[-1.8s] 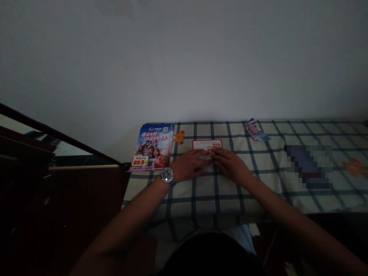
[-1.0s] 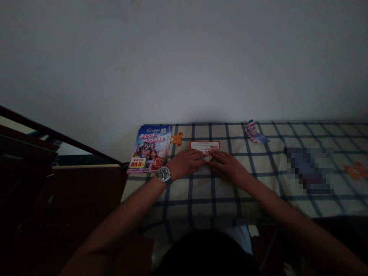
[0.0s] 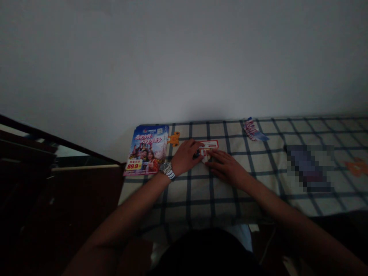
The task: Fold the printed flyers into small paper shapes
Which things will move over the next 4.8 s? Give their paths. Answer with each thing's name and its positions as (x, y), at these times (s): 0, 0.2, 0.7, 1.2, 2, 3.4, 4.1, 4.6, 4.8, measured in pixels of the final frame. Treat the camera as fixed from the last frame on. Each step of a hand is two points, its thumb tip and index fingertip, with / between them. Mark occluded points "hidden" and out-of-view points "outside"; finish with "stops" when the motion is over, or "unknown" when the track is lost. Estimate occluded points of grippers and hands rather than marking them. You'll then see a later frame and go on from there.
left hand: (202, 157)/(204, 147) (202, 156)/(204, 147) (203, 156)/(204, 150) (201, 170)/(206, 159) (203, 171)/(207, 158) (202, 170)/(206, 157) (201, 169)/(206, 156) (200, 169)/(204, 159) (199, 170)/(204, 159)
right hand: (213, 171)/(206, 165) (213, 171)/(206, 164) (212, 171)/(205, 164) (212, 172)/(204, 163) (209, 164)/(205, 152) (209, 160)/(204, 151) (209, 159)/(204, 151) (207, 161)/(204, 151) (206, 162)/(204, 151)

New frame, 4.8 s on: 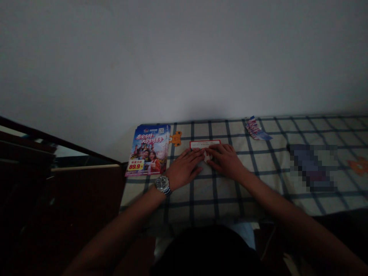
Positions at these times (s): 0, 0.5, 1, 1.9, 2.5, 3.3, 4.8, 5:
left hand: (202, 169)/(206, 158) (201, 172)/(206, 158) (200, 174)/(206, 162) (201, 173)/(207, 163) (196, 167)/(205, 159) (196, 166)/(203, 159) (191, 162)/(197, 153) (190, 162)/(196, 152)

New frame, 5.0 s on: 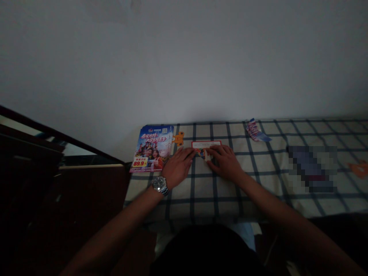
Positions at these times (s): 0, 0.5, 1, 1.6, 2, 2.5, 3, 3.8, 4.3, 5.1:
left hand: (191, 161)/(197, 152) (193, 160)/(197, 152) (193, 158)/(198, 151) (205, 169)/(209, 160) (206, 170)/(210, 159) (206, 170)/(210, 159) (206, 170)/(211, 159) (206, 170)/(211, 158) (206, 162)/(208, 149) (204, 160)/(207, 150)
right hand: (209, 162)/(206, 150) (208, 161)/(206, 150) (209, 162)/(206, 150) (212, 160)/(208, 151) (219, 161)/(215, 153) (225, 157)/(219, 151) (225, 155)/(219, 150) (225, 155)/(219, 151) (220, 163)/(214, 156) (215, 152)/(207, 145)

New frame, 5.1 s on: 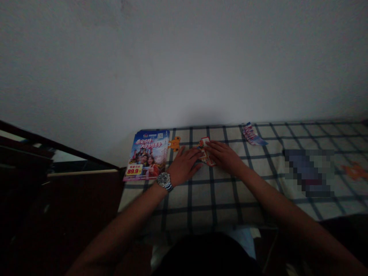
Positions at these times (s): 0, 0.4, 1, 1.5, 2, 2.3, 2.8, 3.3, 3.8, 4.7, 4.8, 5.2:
partly folded red, white and blue flyer: (205, 153) (203, 158) (200, 156) (199, 158) (200, 158) (200, 158) (200, 159) (200, 159) (201, 159) (200, 160) (201, 163) (203, 164)
left hand: (201, 165)/(204, 155) (200, 163)/(203, 155) (199, 163)/(202, 153) (200, 169)/(202, 157) (200, 167)/(202, 158) (199, 164)/(200, 160) (197, 160)/(197, 156) (198, 159)/(199, 155) (199, 164)/(201, 157) (198, 164)/(204, 158) (199, 166)/(205, 159) (201, 168)/(205, 160)
right hand: (212, 156)/(204, 149) (210, 158)/(204, 152) (209, 164)/(203, 160) (208, 168)/(202, 161) (208, 166)/(203, 163) (208, 163)/(204, 163) (206, 159)/(204, 157) (205, 157)/(202, 154) (205, 158)/(202, 156) (208, 166)/(201, 158) stops

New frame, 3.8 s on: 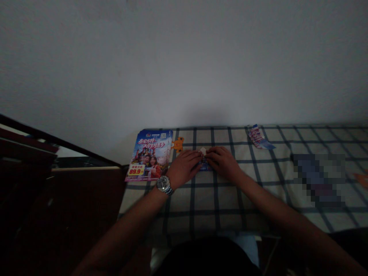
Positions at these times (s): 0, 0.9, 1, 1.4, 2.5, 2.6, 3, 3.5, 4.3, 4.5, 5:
left hand: (202, 166)/(205, 158) (201, 165)/(207, 160) (203, 168)/(208, 161) (204, 170)/(208, 162) (204, 172)/(207, 166) (204, 173)/(207, 166) (204, 173)/(207, 166) (202, 170)/(206, 164) (202, 171)/(208, 165) stops
right hand: (208, 160)/(205, 158) (211, 168)/(204, 160) (212, 168)/(205, 160) (212, 167)/(206, 158) (214, 172)/(207, 164) (214, 172)/(207, 164) (214, 172)/(207, 163) (215, 171)/(209, 164) (216, 169)/(210, 163) stops

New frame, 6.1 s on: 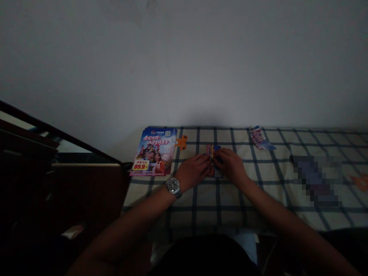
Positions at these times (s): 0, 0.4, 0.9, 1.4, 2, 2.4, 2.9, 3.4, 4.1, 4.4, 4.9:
left hand: (210, 170)/(213, 162) (211, 170)/(213, 162) (210, 170)/(213, 163) (210, 169)/(214, 162) (210, 168)/(214, 161) (209, 169)/(213, 161) (210, 171)/(211, 158) (207, 169)/(210, 160) (200, 162)/(202, 158) (198, 155)/(199, 152) (199, 157)/(203, 150)
right hand: (215, 159)/(214, 158) (215, 151)/(215, 152) (215, 144)/(214, 145) (216, 157)/(215, 158) (214, 169)/(214, 164) (216, 174)/(214, 165) (218, 171)/(213, 165) (220, 170)/(215, 160) (224, 162)/(219, 159) (222, 157)/(221, 156) (214, 173)/(208, 166)

